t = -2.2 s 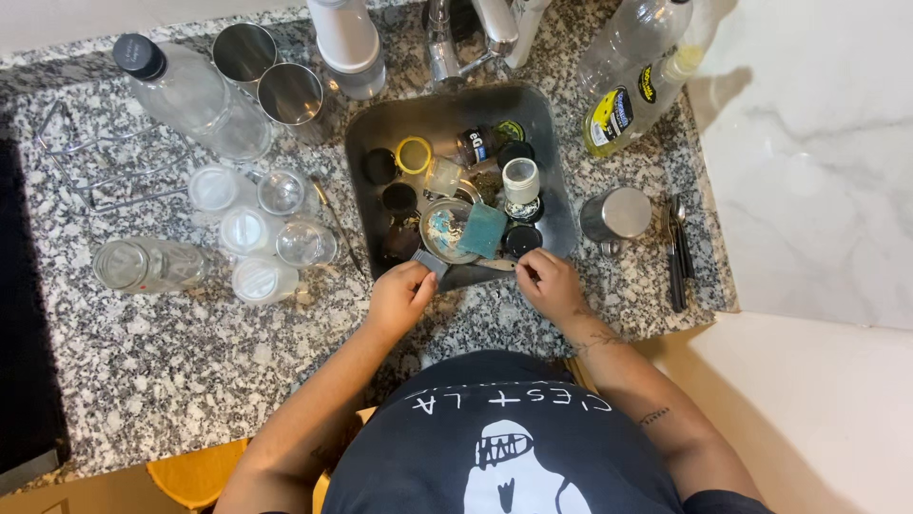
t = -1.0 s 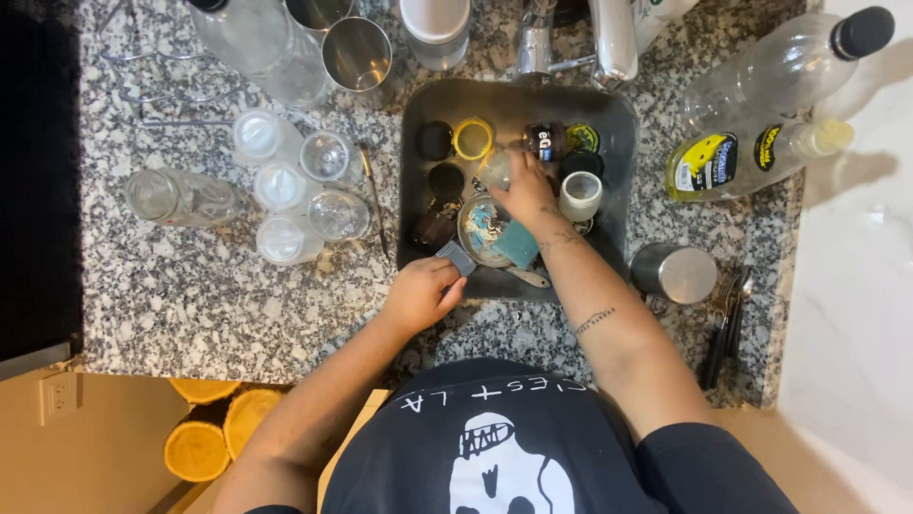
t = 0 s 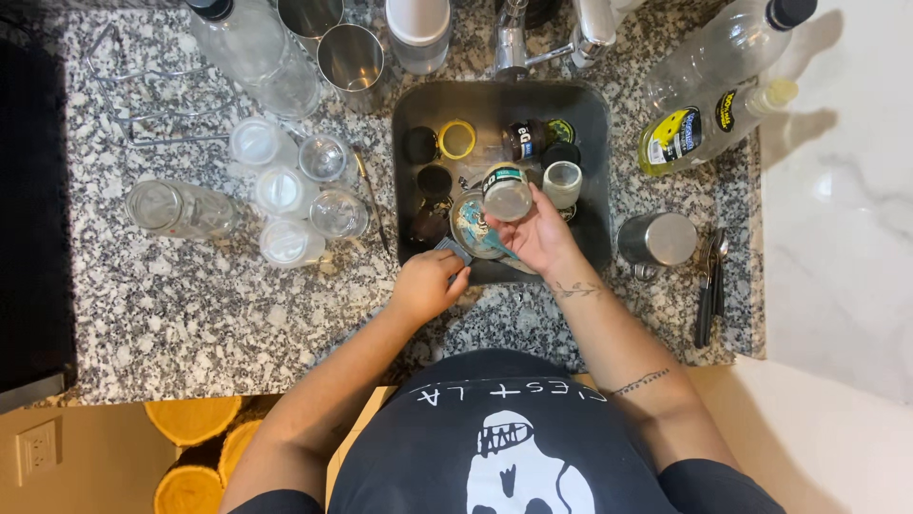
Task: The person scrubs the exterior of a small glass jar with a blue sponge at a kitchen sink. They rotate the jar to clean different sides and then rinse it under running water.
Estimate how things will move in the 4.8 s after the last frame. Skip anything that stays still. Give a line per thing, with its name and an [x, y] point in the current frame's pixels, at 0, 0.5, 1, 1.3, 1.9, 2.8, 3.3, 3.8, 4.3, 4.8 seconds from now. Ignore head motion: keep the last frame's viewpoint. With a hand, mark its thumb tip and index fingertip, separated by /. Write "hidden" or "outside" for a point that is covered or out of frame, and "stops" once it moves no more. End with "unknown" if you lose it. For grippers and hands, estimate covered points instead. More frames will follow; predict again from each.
small glass jar with teal label: [506, 193] [493, 224] [525, 184] [540, 160] [548, 150] [535, 150] [539, 149] [509, 154] [476, 168] [474, 189]
gray plastic piece: [452, 250] [453, 259] [455, 269] stops
chrome faucet lever: [549, 56] [549, 56] [549, 56] [545, 64] [538, 71] [539, 74] [538, 71] [543, 65] stops
left hand: [468, 271]/[456, 276] [480, 267]/[459, 200] [544, 213]/[520, 147] [557, 188]/[530, 134] [563, 182]/[536, 119] [549, 182]/[523, 121] [548, 182]/[528, 119] [525, 182]/[498, 131] [492, 198]/[458, 134] [472, 209]/[458, 153]
right hand: [530, 182]/[508, 195] [491, 247]/[522, 189] [579, 166]/[576, 133] [571, 83]/[576, 64] [547, 76]/[555, 57] [556, 79]/[548, 79] [547, 78]/[549, 72] [552, 68]/[550, 44] [507, 220]/[517, 209] [512, 229]/[517, 217]

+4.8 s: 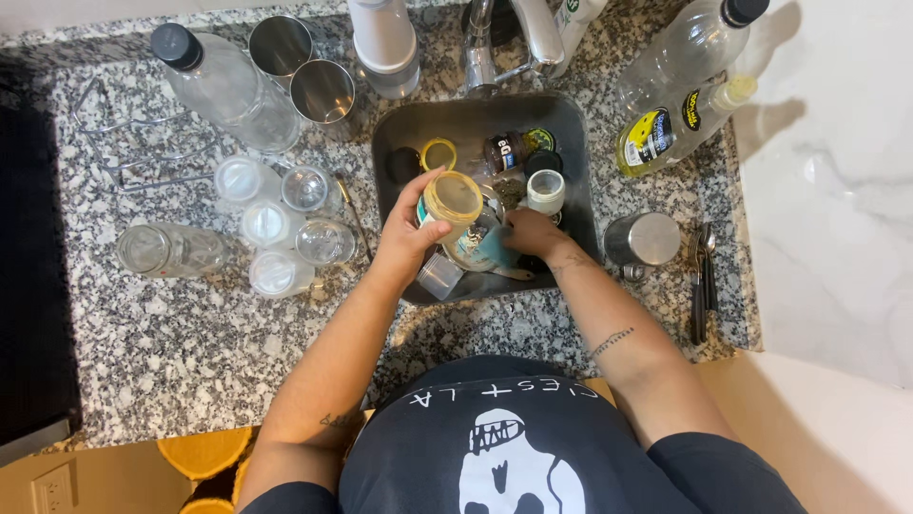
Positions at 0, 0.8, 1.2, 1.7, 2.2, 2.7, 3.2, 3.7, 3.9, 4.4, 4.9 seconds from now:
small glass jar with teal label: [451, 204] [447, 237] [443, 236] [442, 233] [445, 239] [444, 230] [459, 232] [460, 233] [465, 236] [470, 243] [475, 243]
blue sponge: [496, 247] [521, 181] [522, 177] [482, 188] [462, 230] [471, 228] [462, 245] [476, 245] [480, 248] [485, 254] [486, 261]
left hand: [453, 223]/[435, 169] [455, 258]/[435, 207] [447, 251]/[429, 206] [440, 245]/[422, 216] [451, 251]/[431, 220] [441, 232]/[432, 207] [426, 211]/[446, 209] [423, 212]/[443, 207] [431, 212]/[451, 208] [441, 216]/[458, 217] [446, 217]/[463, 217]
right hand: [501, 238]/[506, 225] [494, 184]/[508, 168] [505, 164]/[513, 192] [486, 191]/[487, 169] [459, 232]/[461, 225] [467, 234]/[455, 205] [465, 218]/[458, 184] [474, 213]/[450, 185] [475, 213]/[445, 210] [481, 216]/[456, 205] [472, 225]/[446, 216]

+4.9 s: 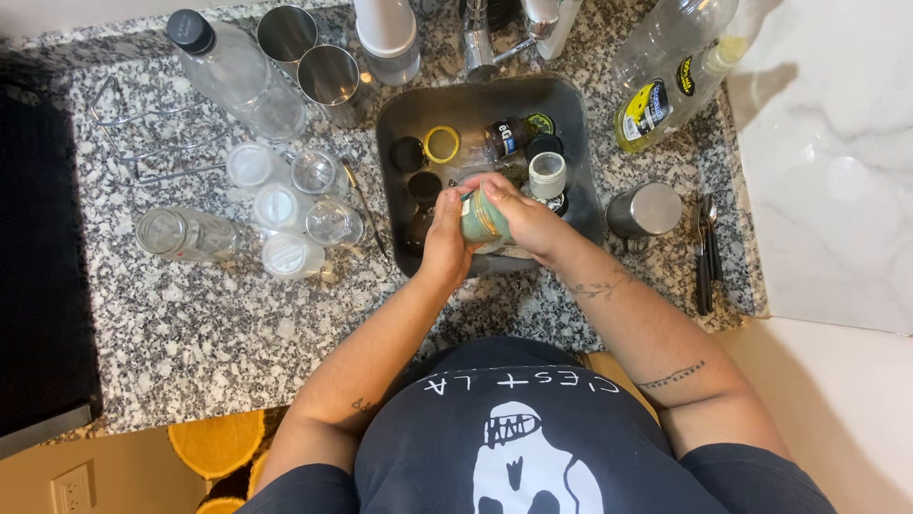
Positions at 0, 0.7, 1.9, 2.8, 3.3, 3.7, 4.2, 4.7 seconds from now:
small glass jar with teal label: [479, 218] [473, 211] [476, 207] [478, 222] [481, 228] [482, 211] [482, 207] [478, 198]
blue sponge: [491, 217] [475, 204] [502, 207] [494, 216] [499, 221] [503, 202] [513, 204] [494, 209]
left hand: [450, 193]/[467, 193] [448, 170]/[472, 190] [430, 183]/[476, 183] [458, 184]/[486, 202] [459, 191]/[488, 205] [452, 181]/[479, 186] [460, 212]/[462, 183] [452, 175]/[475, 188]
right hand: [476, 185]/[451, 182] [473, 205]/[462, 194] [489, 211]/[466, 170] [478, 226]/[466, 207] [485, 225]/[468, 204] [484, 193]/[470, 159] [520, 188]/[495, 156] [496, 218]/[491, 189]

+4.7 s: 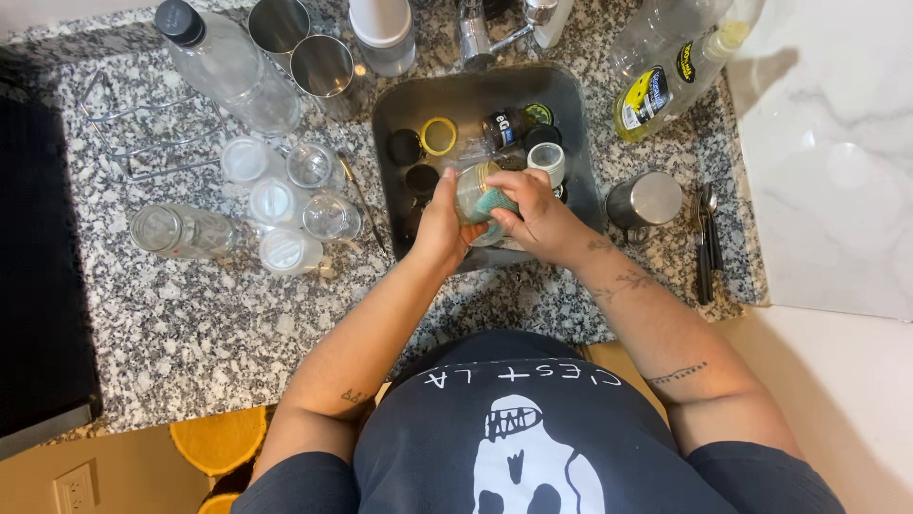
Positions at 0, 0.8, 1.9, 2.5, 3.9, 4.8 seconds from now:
small glass jar with teal label: [476, 191] [453, 201] [471, 210] [470, 206] [445, 214] [479, 222]
blue sponge: [494, 203] [482, 207] [500, 208] [534, 199] [511, 239] [529, 208]
left hand: [450, 169]/[474, 182] [433, 177]/[457, 193] [457, 184]/[469, 204] [482, 218]/[458, 181] [428, 218]/[427, 218] [462, 223]/[472, 204]
right hand: [495, 211]/[490, 182] [489, 221]/[462, 198] [509, 217]/[489, 196] [541, 212]/[546, 188] [521, 244]/[513, 230] [522, 253]/[522, 220]

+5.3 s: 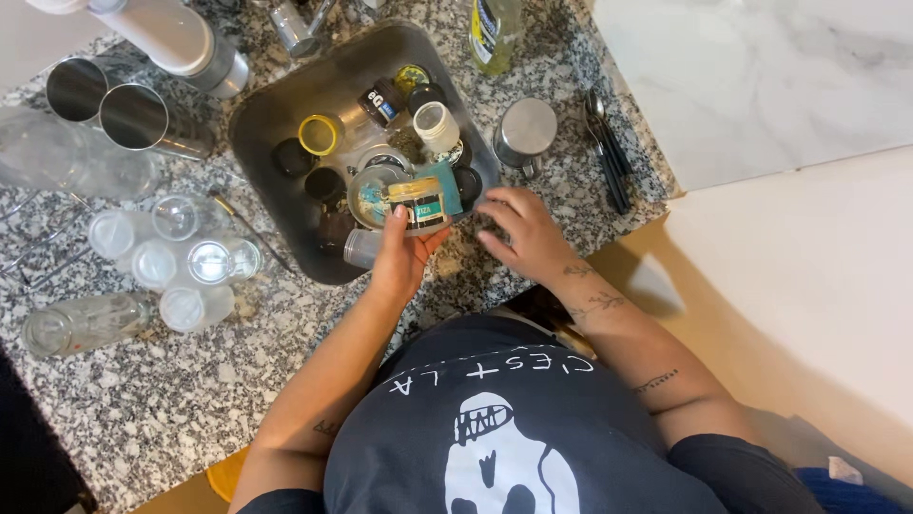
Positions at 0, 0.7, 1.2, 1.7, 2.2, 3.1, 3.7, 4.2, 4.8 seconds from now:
small glass jar with teal label: [418, 207] [332, 232] [328, 252] [327, 254] [319, 247] [338, 235] [342, 230] [341, 226] [335, 222]
knife with wooden handle: hidden hidden hidden [405, 209] [388, 199] [347, 212] [353, 204] [350, 206] [351, 192]
glass cup with blue pattern: [377, 196] [381, 191] [341, 177] stops
left hand: [395, 207]/[413, 189] [321, 238]/[314, 220] [320, 259]/[313, 237] [314, 258]/[313, 238] [280, 260]/[324, 230] [298, 241]/[353, 221] [309, 235]/[351, 218] [310, 233]/[351, 214] [295, 230]/[343, 206]
right hand: [478, 231]/[475, 206] [437, 216]/[437, 213] [421, 223]/[406, 213] [408, 223]/[419, 224] [382, 215]/[385, 209] [346, 219]/[379, 228] [349, 213]/[381, 222] [345, 213]/[375, 224] [353, 195]/[373, 210]

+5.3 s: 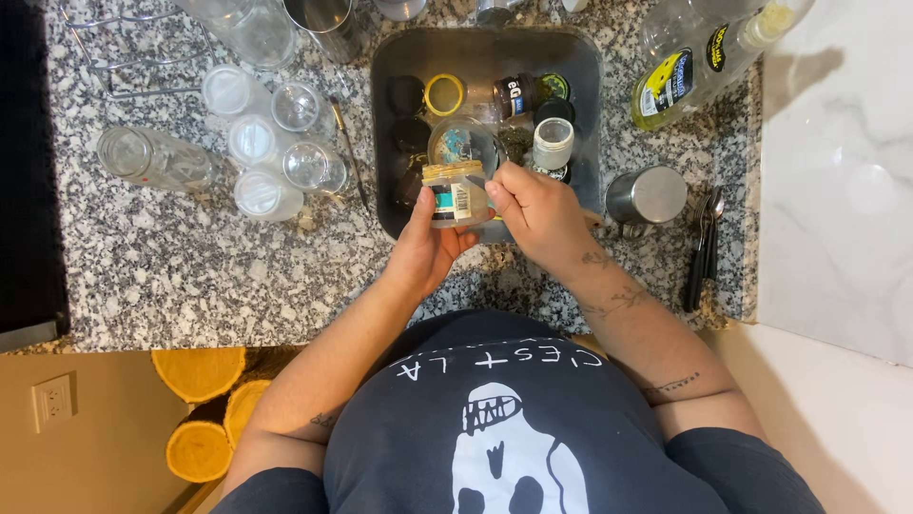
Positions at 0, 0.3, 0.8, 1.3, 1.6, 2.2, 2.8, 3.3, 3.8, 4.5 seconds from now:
knife with wooden handle: [484, 184] [483, 189] [480, 198] [487, 182] [538, 214] [542, 218] [540, 218] [544, 217] [547, 223] [547, 225]
left hand: [421, 186]/[468, 187] [430, 193]/[459, 180] [433, 194]/[457, 179] [429, 192]/[468, 195] [426, 193]/[468, 197] [429, 197]/[472, 202] [430, 199]/[474, 205] [429, 197]/[476, 199] [432, 200]/[470, 193] [441, 208]/[450, 179]
right hand: [492, 184]/[495, 205] [486, 186]/[499, 208] [485, 197]/[493, 218] [501, 176]/[481, 163] [490, 198]/[475, 184] [492, 205]/[478, 199] [484, 210]/[475, 205] [489, 204]/[476, 198] [490, 212]/[486, 203] [485, 216]/[478, 213]

